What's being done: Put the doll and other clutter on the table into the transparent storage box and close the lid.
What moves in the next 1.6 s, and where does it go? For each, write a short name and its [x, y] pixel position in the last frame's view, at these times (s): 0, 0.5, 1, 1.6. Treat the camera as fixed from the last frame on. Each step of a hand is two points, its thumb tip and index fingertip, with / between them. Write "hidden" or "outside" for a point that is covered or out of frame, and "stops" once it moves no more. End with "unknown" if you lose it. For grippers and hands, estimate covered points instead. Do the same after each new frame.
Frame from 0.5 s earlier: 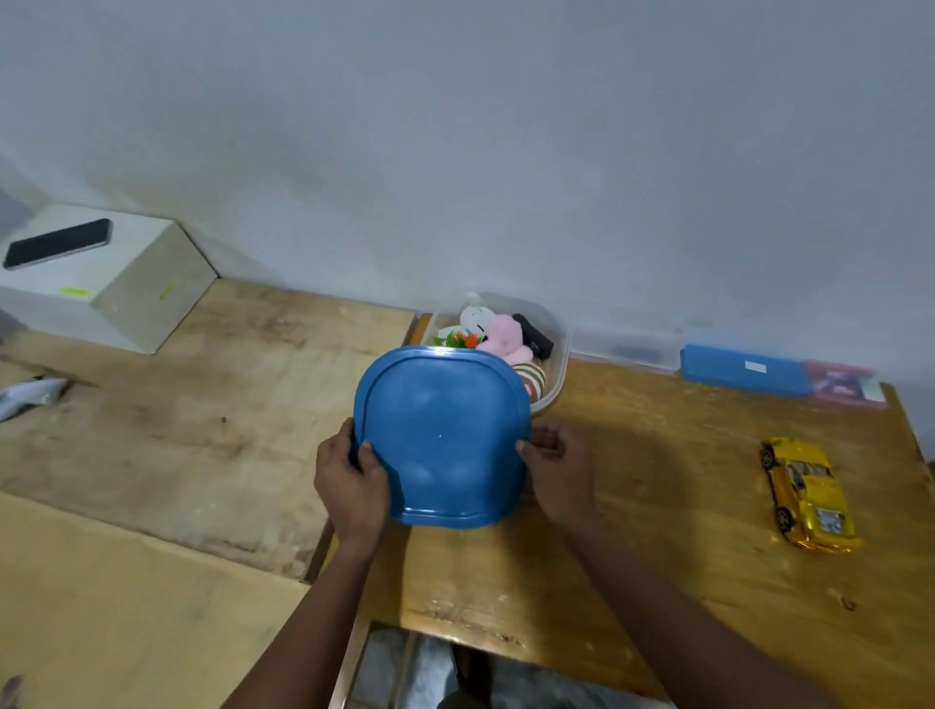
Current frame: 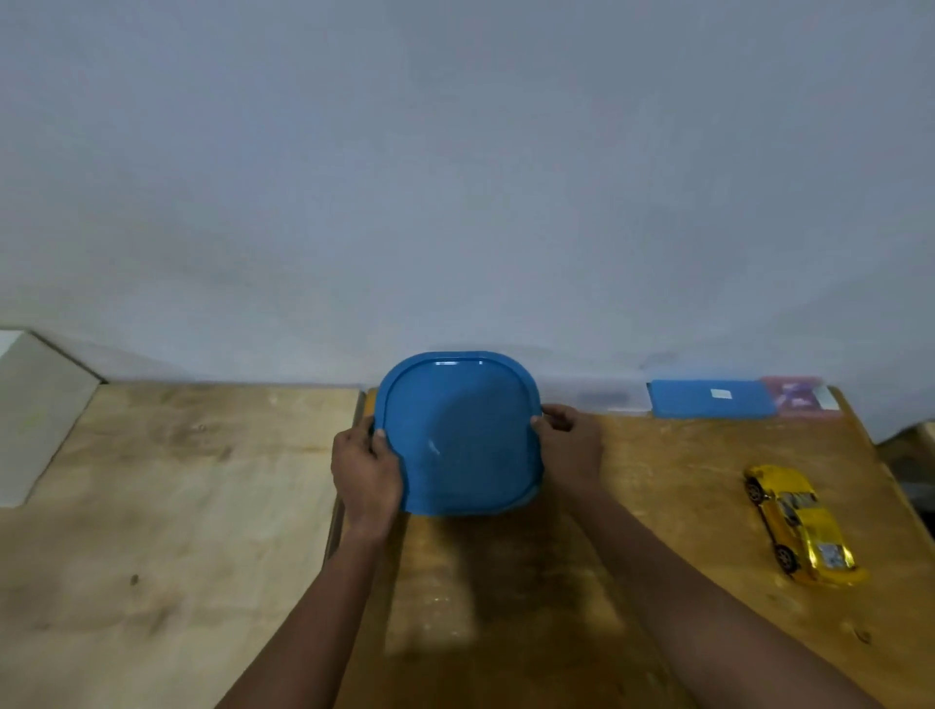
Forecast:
left hand: [375, 425]/[378, 425] [384, 427]/[386, 419] [389, 427]/[397, 428] [401, 414]/[381, 414]
right hand: [538, 417]/[540, 407] [533, 411]/[541, 409] [532, 420]/[531, 411] [541, 396]/[546, 398]

